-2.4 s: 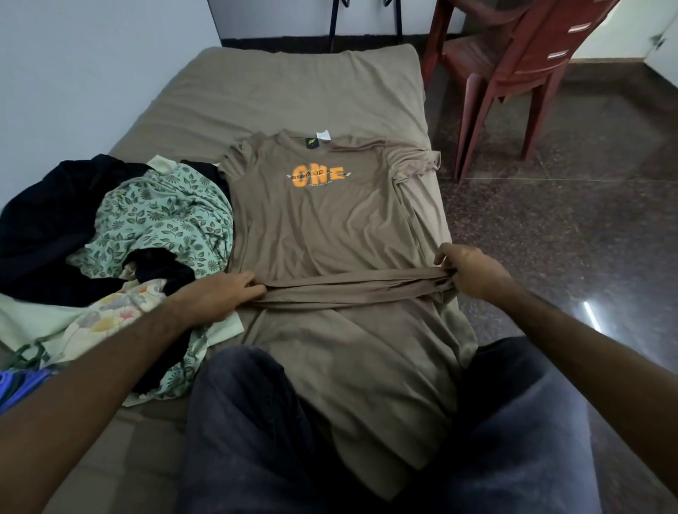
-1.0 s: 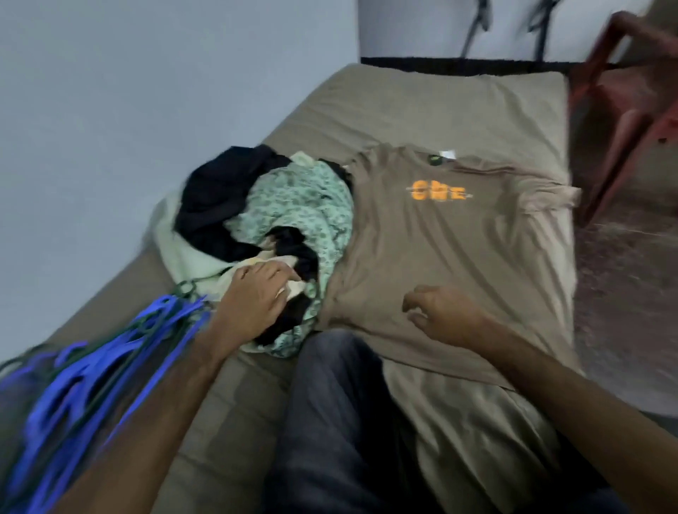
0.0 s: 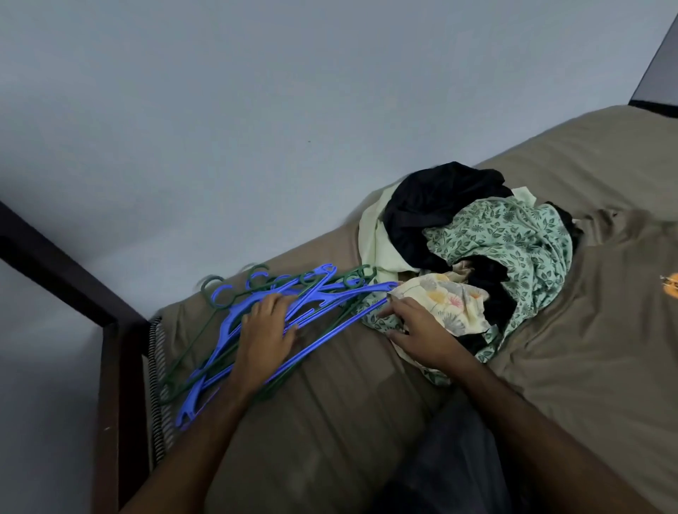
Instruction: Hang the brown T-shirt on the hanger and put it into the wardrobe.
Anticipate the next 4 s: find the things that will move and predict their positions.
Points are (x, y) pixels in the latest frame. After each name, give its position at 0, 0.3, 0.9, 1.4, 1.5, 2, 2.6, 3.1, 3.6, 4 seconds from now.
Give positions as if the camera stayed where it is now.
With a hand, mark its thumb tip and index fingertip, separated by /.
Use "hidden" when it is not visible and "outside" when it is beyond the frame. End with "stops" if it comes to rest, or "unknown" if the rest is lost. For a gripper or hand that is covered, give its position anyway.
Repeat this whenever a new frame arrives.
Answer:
brown T-shirt: (614, 339) (614, 339) (614, 339) (614, 339) (614, 339) (614, 339) (628, 362) (639, 362) (636, 362) (629, 357)
green plastic hanger: (228, 313) (231, 320) (284, 272) (569, 272) (620, 285) outside outside outside outside outside
left hand: (294, 327)/(293, 303) (289, 329)/(282, 320) (325, 258)/(349, 244) (535, 315)/(562, 288) (551, 271)/(567, 218) outside outside outside outside outside/(673, 220)
right hand: (389, 333)/(380, 318) (380, 333)/(368, 312) (417, 260)/(400, 267) (602, 304)/(575, 296) (655, 327)/(625, 317) outside outside outside outside outside

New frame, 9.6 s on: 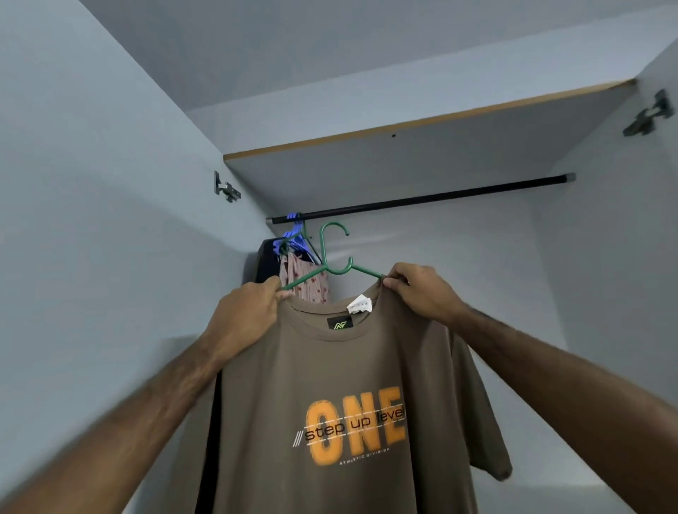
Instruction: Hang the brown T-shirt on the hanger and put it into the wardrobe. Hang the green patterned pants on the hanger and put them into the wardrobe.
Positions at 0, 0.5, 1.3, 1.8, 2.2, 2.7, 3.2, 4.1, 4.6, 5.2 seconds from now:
brown T-shirt: (344, 419) (352, 339) (304, 312) (306, 306) (311, 313) (329, 339) (329, 339) hidden hidden hidden
green plastic hanger: (337, 270) (343, 250) (313, 233) (315, 238) (315, 239) (315, 239) hidden hidden hidden hidden
left hand: (285, 288)/(272, 300) (314, 259)/(303, 264) (293, 233)/(288, 229) (297, 234)/(294, 230) (310, 256)/(299, 240) (305, 358)/(292, 332) outside unknown
right hand: (385, 278)/(388, 284) (371, 259)/(370, 259) (321, 251)/(322, 246) (312, 254)/(314, 245) (312, 274)/(317, 254) (307, 354)/(307, 323) outside unknown

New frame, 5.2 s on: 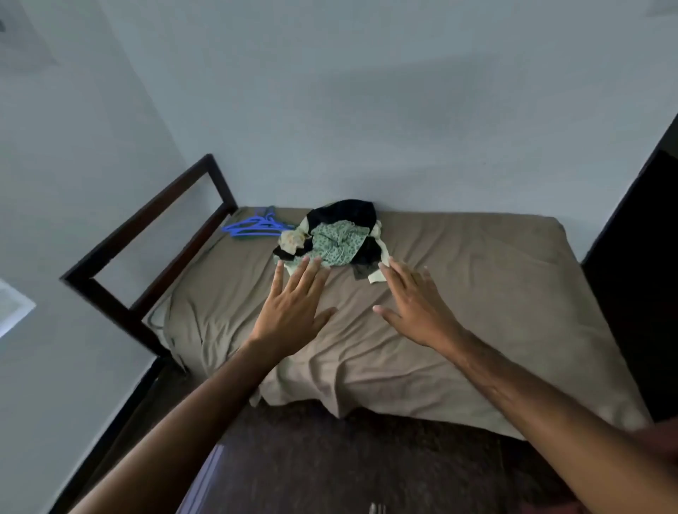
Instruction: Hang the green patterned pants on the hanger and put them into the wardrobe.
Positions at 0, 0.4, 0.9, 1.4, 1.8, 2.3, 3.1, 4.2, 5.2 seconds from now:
green patterned pants: (337, 241) (337, 241) (337, 241) (337, 239) (342, 237) (404, 247) (382, 290) (284, 169) (260, 196)
left hand: (333, 307)/(322, 272) (307, 239)/(305, 222) (299, 228)/(302, 227) (328, 243)/(332, 232) (340, 230)/(342, 229) (403, 238)/(403, 240) (401, 284)/(409, 277) (277, 88)/(275, 88) (238, 70)/(244, 64)
right hand: (375, 305)/(383, 264) (345, 244)/(354, 220) (330, 235)/(337, 226) (355, 237)/(357, 236) (365, 239)/(368, 237) (435, 247)/(432, 246) (402, 301)/(413, 306) (231, 124)/(228, 121) (162, 103)/(166, 101)

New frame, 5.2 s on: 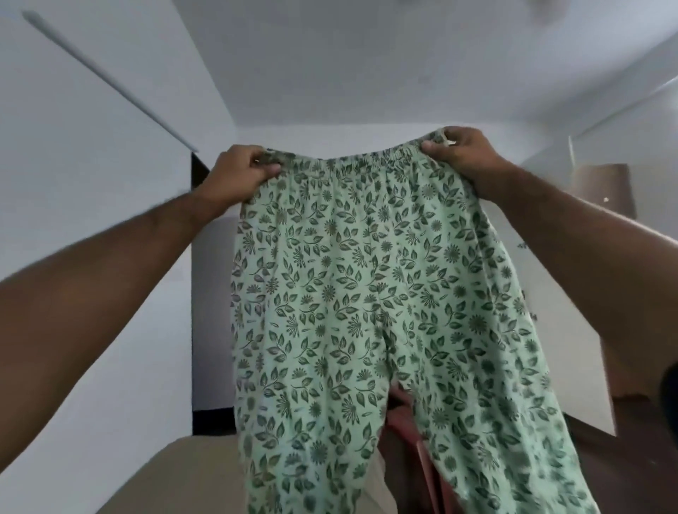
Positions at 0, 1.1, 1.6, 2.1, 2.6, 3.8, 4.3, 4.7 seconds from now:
green patterned pants: (376, 318) (303, 472) outside outside outside outside outside outside
left hand: (281, 166)/(279, 165) (264, 382)/(262, 382) outside/(251, 499) outside outside outside outside outside
right hand: (423, 151)/(423, 155) (335, 365)/(340, 362) (346, 486)/(342, 473) outside outside outside outside outside

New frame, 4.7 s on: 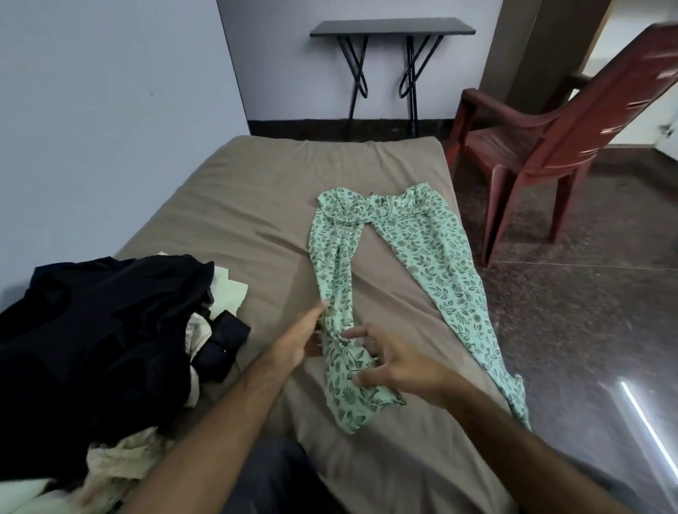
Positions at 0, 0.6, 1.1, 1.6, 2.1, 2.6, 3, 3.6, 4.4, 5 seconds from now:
green patterned pants: (403, 244) (382, 239) (380, 248) (396, 247) (411, 256) (418, 258) (417, 262) (399, 270) (349, 253) (394, 301)
left hand: (331, 301)/(339, 318) (262, 336)/(250, 315) (239, 384)/(242, 368) (405, 356)/(405, 350) (427, 365)/(429, 352) (465, 350)/(469, 367) (433, 376)/(445, 375) (384, 382)/(384, 345) (360, 217)/(375, 194) (350, 389)/(357, 386)
right hand: (353, 381)/(343, 335) (257, 387)/(270, 366) (278, 414)/(281, 411) (491, 395)/(500, 379) (503, 386)/(509, 384) (494, 383)/(492, 369) (460, 448)/(451, 403) (446, 379)/(456, 368) (443, 196)/(440, 190) (447, 450)/(468, 403)

